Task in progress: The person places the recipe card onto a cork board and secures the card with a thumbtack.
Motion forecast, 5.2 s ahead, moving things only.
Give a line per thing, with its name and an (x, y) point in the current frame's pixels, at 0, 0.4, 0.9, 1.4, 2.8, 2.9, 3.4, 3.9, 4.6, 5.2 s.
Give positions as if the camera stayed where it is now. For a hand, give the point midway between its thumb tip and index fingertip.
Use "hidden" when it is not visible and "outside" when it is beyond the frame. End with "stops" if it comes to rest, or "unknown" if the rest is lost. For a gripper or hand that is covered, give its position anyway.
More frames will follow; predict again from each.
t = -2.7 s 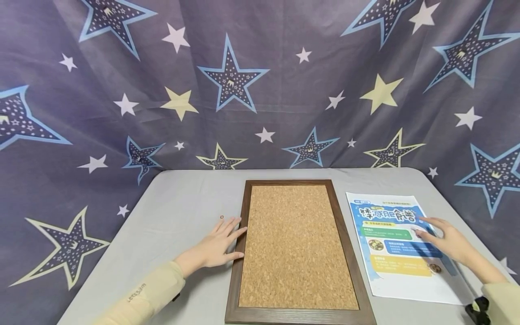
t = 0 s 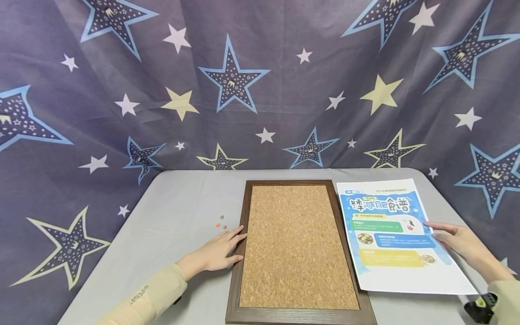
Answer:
colorful recipe card: (392, 232) (372, 230) (345, 230) (324, 231) (295, 235) (295, 235) (295, 237) stops
right hand: (420, 229) (399, 226) (370, 224) (351, 224) (324, 226) (324, 227) (324, 228) stops

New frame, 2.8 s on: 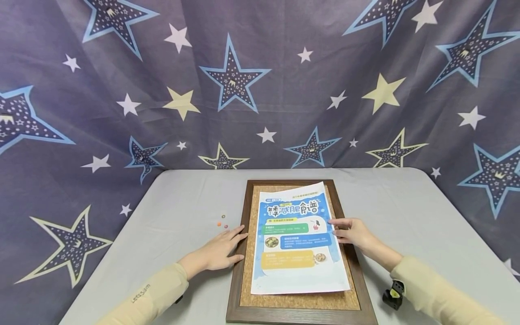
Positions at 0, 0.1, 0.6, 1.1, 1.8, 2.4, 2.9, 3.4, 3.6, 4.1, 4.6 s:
right hand: (325, 226) (325, 227) (325, 228) (325, 230) (325, 232) (327, 230) (324, 237) (324, 244) stops

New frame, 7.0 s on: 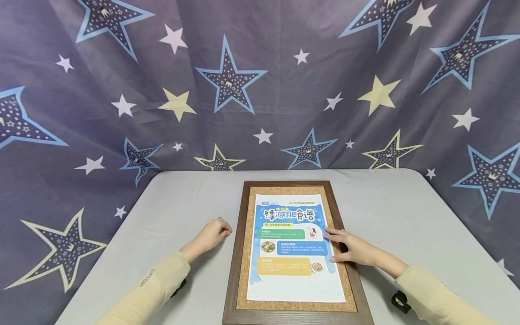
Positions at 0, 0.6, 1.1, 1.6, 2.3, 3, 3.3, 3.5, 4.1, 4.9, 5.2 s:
pink thumbtack: hidden (236, 222) (251, 212) (269, 205) (293, 200) (312, 200) (318, 201) stops
left hand: (226, 232) (231, 221) (248, 212) (265, 204) (289, 200) (307, 200) (313, 202) stops

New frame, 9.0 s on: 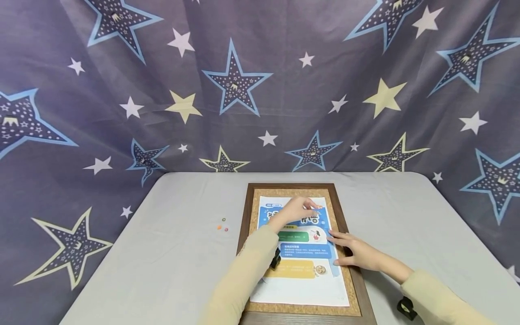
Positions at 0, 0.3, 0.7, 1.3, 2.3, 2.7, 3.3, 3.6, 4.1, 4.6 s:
left hand: (312, 211) (303, 213) (289, 211) (255, 209) (220, 220) (218, 223) (217, 226) (219, 227) (216, 227) (217, 221)

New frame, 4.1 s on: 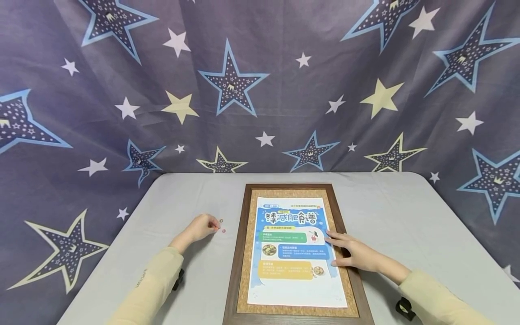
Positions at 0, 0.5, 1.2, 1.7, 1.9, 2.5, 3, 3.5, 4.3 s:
orange thumbtack: (218, 227) (220, 221) (239, 210) (250, 207) (255, 206) (261, 207) stops
left hand: (213, 228) (214, 222) (234, 210) (246, 207) (251, 206) (257, 207) stops

